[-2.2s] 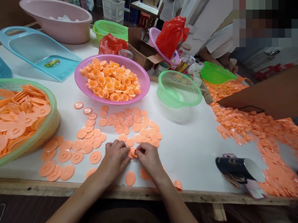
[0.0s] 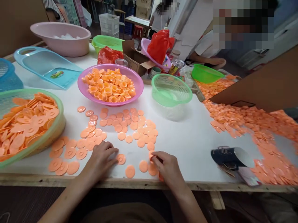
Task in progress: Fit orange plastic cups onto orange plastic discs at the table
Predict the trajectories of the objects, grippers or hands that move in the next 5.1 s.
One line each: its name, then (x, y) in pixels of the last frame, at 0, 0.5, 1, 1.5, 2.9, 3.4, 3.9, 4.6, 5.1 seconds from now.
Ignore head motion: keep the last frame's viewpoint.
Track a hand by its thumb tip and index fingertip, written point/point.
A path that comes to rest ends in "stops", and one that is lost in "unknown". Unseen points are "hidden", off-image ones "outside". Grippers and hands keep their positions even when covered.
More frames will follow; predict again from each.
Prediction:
small orange plastic cup: (152, 155) (126, 151) (125, 149) (125, 152) (165, 173) (163, 173) hidden hidden hidden
small orange plastic cup: hidden hidden hidden hidden (158, 166) (153, 160) (132, 146) (112, 136) (109, 136)
left hand: (117, 156)/(119, 152) (124, 153)/(125, 154) (125, 149)/(125, 154) (114, 142)/(118, 143) (114, 158)/(114, 140) (112, 160)/(115, 146) (114, 157)/(115, 143) (109, 137)/(112, 137) (111, 136)/(111, 139)
right hand: (152, 156)/(149, 158) (129, 150)/(129, 153) (128, 150)/(129, 154) (127, 148)/(128, 151) (159, 162)/(161, 171) (157, 158)/(153, 157) (136, 144)/(133, 146) (116, 135)/(113, 138) (114, 136)/(112, 139)

